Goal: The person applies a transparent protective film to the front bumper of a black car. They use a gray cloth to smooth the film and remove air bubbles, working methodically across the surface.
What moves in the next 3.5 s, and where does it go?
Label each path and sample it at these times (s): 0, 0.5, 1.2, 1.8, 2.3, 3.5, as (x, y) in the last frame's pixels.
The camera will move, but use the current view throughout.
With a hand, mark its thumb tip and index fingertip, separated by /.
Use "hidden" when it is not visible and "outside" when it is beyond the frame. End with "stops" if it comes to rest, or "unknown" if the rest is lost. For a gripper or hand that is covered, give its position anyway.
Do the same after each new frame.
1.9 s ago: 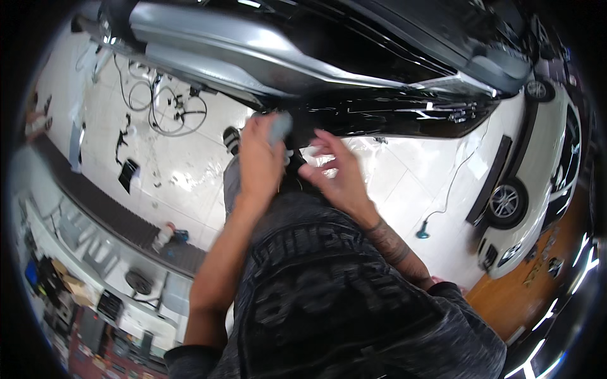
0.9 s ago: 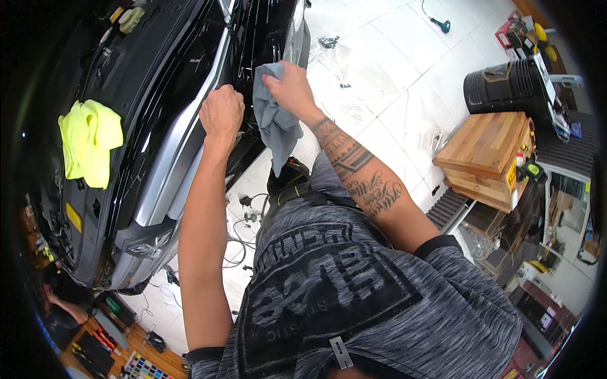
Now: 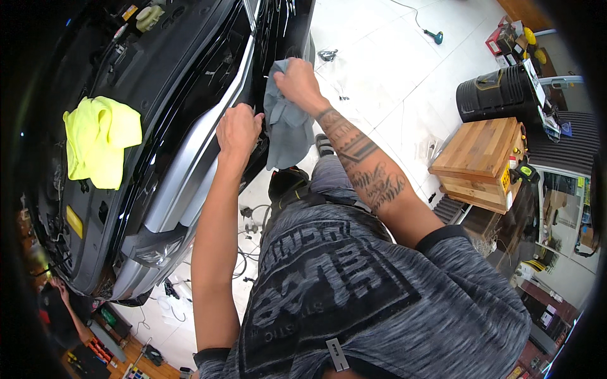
gray cloth: (286, 121) (298, 117) (304, 158) (310, 162) (325, 128) (350, 58)
transparent protective film: (278, 52) (277, 59) (282, 64) stops
left hand: (261, 118)/(248, 120) (259, 133)/(246, 137) (250, 137)/(245, 137) (296, 159)/(290, 140) (315, 135)/(309, 129) (337, 58)/(333, 64)
right hand: (276, 73)/(286, 74) (275, 82)/(282, 74) (297, 169)/(298, 161) (307, 170)/(306, 162) (310, 88)/(302, 99) (343, 56)/(328, 58)

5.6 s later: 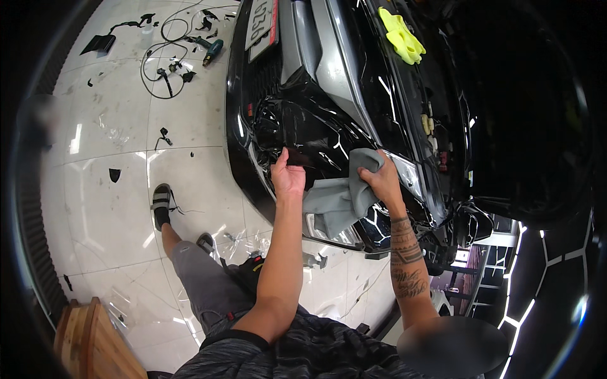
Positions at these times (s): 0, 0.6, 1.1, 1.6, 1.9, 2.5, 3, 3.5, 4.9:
gray cloth: (343, 194) (323, 156) (335, 157) (329, 193) (307, 179) (354, 199) (337, 194) (317, 211) (318, 213)
left hand: (282, 149)/(284, 143) (285, 151)/(282, 142) (285, 160)/(287, 155) (290, 159)/(291, 160) (289, 160)/(298, 158) (289, 153)/(293, 154) (295, 138)/(289, 134) (291, 142)/(296, 137) (290, 150)/(294, 140)
right hand: (360, 170)/(367, 161) (314, 109)/(326, 104) (327, 117)/(324, 103) (337, 153)/(327, 137) (308, 156)/(304, 150) (371, 181)/(358, 178) (344, 177)/(346, 164) (323, 205)/(325, 195) (328, 207)/(329, 200)

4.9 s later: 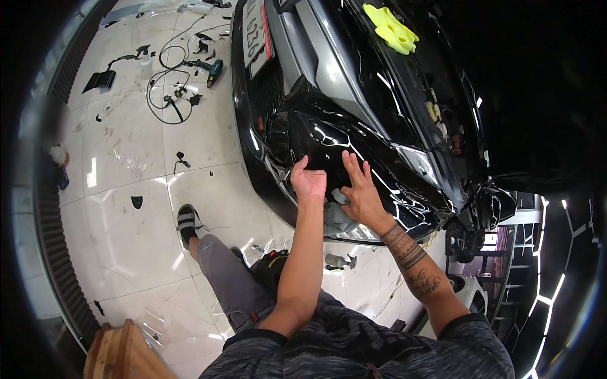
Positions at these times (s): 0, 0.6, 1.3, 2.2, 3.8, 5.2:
gray cloth: (339, 213) (350, 173) (311, 182) (350, 164) (403, 207) (362, 268)
transparent protective film: (337, 161) (340, 156) (344, 172) (342, 179) (348, 176) (423, 217)
left hand: (303, 157)/(306, 146) (303, 158)/(301, 148) (300, 163)/(304, 153) (313, 171)/(312, 173) (312, 160)/(312, 160) (428, 201)/(431, 209)
right hand: (347, 206)/(347, 199) (362, 144)/(366, 138) (294, 140)/(300, 132) (325, 125)/(307, 121) (397, 186)/(381, 177) (363, 244)/(374, 230)

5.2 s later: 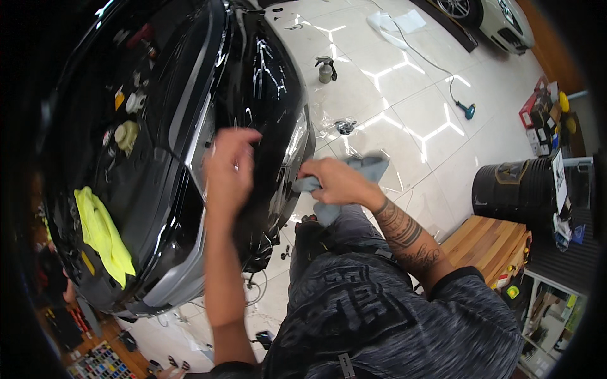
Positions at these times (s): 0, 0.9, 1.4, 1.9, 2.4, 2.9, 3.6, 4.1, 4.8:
gray cloth: (343, 180) (329, 122) (316, 126) (315, 130) (309, 124) (312, 121) (285, 156) (285, 146) (289, 147)
transparent protective film: (266, 142) (268, 88) (260, 111) (259, 104) (251, 114) (248, 128) (259, 132) (252, 113) (243, 108)
left hand: (242, 143)/(249, 131) (253, 67)/(265, 65) (252, 75)/(255, 71) (245, 69)/(253, 71) (260, 70)/(260, 71) (263, 85)/(262, 75) (265, 84)/(266, 74) (196, 86)/(191, 90) (203, 108)/(197, 116)
right hand: (318, 186)/(299, 172) (315, 115)/(312, 107) (296, 119)/(297, 106) (264, 116)/(274, 110) (258, 104)/(265, 99) (272, 106)/(276, 93) (246, 165)/(238, 151) (247, 156)/(238, 145) (242, 160)/(242, 157)

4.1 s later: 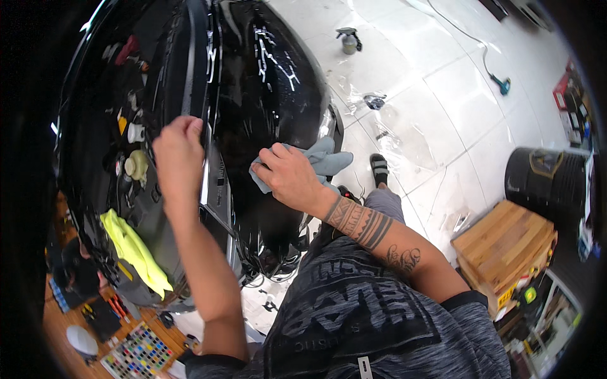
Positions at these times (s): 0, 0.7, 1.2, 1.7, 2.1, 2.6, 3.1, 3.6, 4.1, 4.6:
gray cloth: (308, 163) (313, 161) (314, 160) (311, 159) (309, 161) (311, 158) (320, 125) (309, 167) (336, 126) (355, 118)
transparent protective film: (266, 133) (255, 124) (264, 119) (272, 138) (274, 144) (279, 155) (281, 163) (271, 162) (268, 174) (274, 163)
left hand: (194, 116)/(190, 117) (209, 133)/(205, 143) (220, 130)/(211, 130) (241, 116)/(226, 120) (240, 116)/(233, 108) (238, 117)/(229, 113) (245, 118)/(228, 112) (238, 133)/(223, 134) (238, 161)/(236, 165) (290, 199)/(293, 180)
right hand: (268, 178)/(256, 167) (262, 184)/(262, 178) (262, 183)/(260, 177) (274, 177)/(258, 167) (273, 173)/(256, 166) (270, 169)/(257, 162) (279, 105)/(258, 107) (282, 202)/(266, 194) (306, 143)/(292, 135) (336, 94)/(330, 87)

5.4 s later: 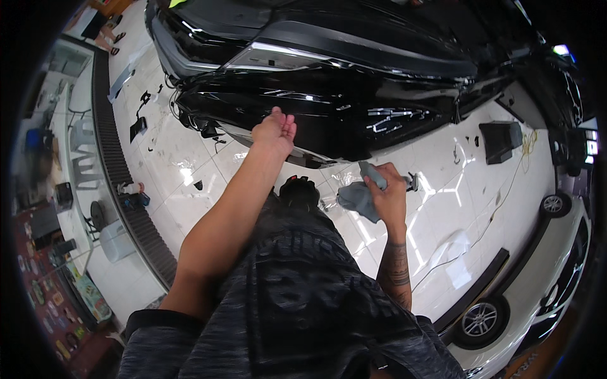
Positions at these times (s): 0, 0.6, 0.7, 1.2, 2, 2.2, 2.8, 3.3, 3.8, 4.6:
gray cloth: (363, 192) (327, 156) (324, 155) (321, 150) (296, 135) (288, 135) (281, 117) (284, 149) (295, 153) (308, 143)
transparent protective film: (299, 116) (295, 109) (293, 109) (292, 106) (282, 109) (289, 110) (293, 118) (293, 111) (303, 113) (301, 108)
left hand: (277, 112)/(277, 108) (293, 115)/(291, 118) (293, 114)/(291, 117) (293, 114)/(290, 118) (298, 122)/(298, 122) (306, 132)/(316, 128) (276, 140)/(285, 132) (265, 91)/(281, 72) (279, 83)/(282, 79) (290, 83)/(301, 78)
right hand: (368, 179)/(369, 168) (335, 146)/(329, 121) (334, 139)/(328, 116) (330, 130)/(323, 105) (297, 133)/(290, 106) (258, 122)/(260, 109) (277, 119)/(297, 105) (315, 135)/(325, 130) (318, 139)/(334, 137) (293, 127)/(298, 104)

